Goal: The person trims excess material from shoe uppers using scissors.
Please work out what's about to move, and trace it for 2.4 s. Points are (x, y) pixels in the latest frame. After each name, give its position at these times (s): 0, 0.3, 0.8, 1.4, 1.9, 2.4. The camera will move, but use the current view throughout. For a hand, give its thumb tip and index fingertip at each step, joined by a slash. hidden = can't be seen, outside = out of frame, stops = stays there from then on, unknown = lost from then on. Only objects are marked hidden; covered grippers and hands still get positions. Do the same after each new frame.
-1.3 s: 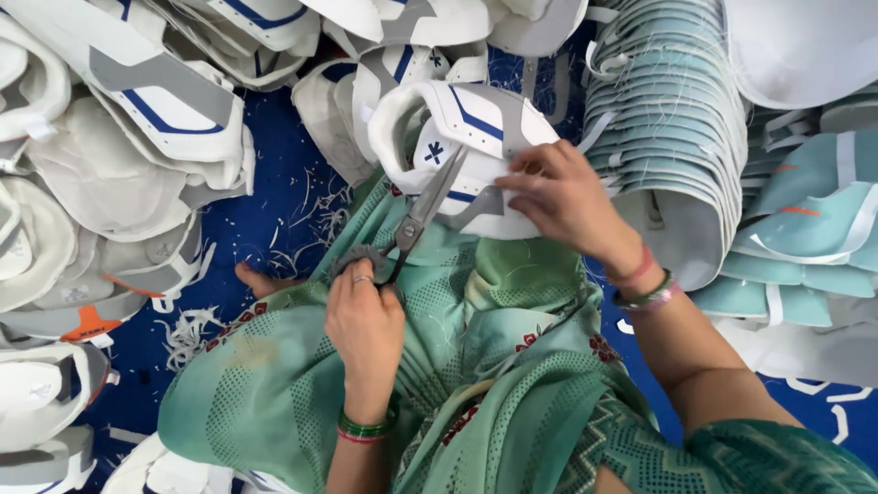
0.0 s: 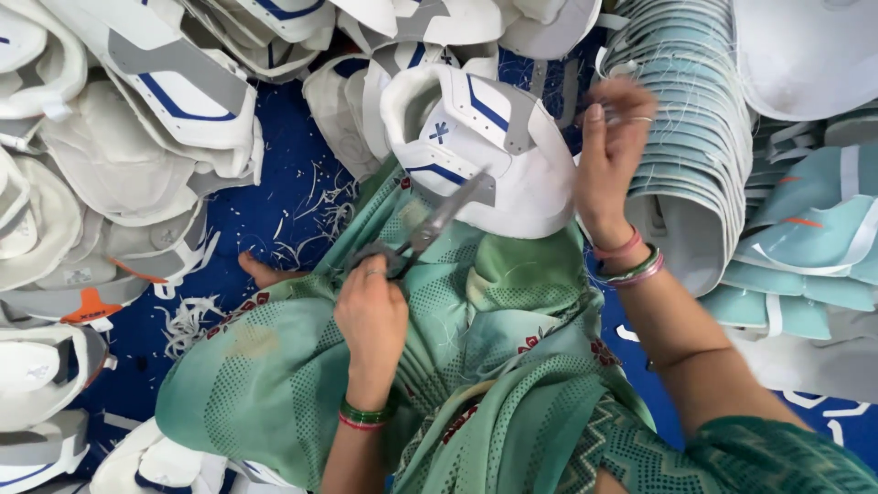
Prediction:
large metal scissors: (420, 239) (395, 230) (421, 211) (436, 183) (402, 207) (406, 210)
white shoe upper with blue and grey stripes: (483, 148) (476, 140) (532, 121) (523, 126) (520, 130) (519, 120)
left hand: (386, 283)/(385, 260) (397, 280)/(378, 260) (485, 266)/(438, 231) (461, 229)/(443, 212) (356, 239)/(350, 209) (356, 239)/(357, 219)
right hand: (582, 110)/(594, 98) (458, 211)/(439, 159) (584, 128)/(552, 94) (499, 195)/(486, 179) (510, 147)/(513, 150) (566, 175)/(548, 198)

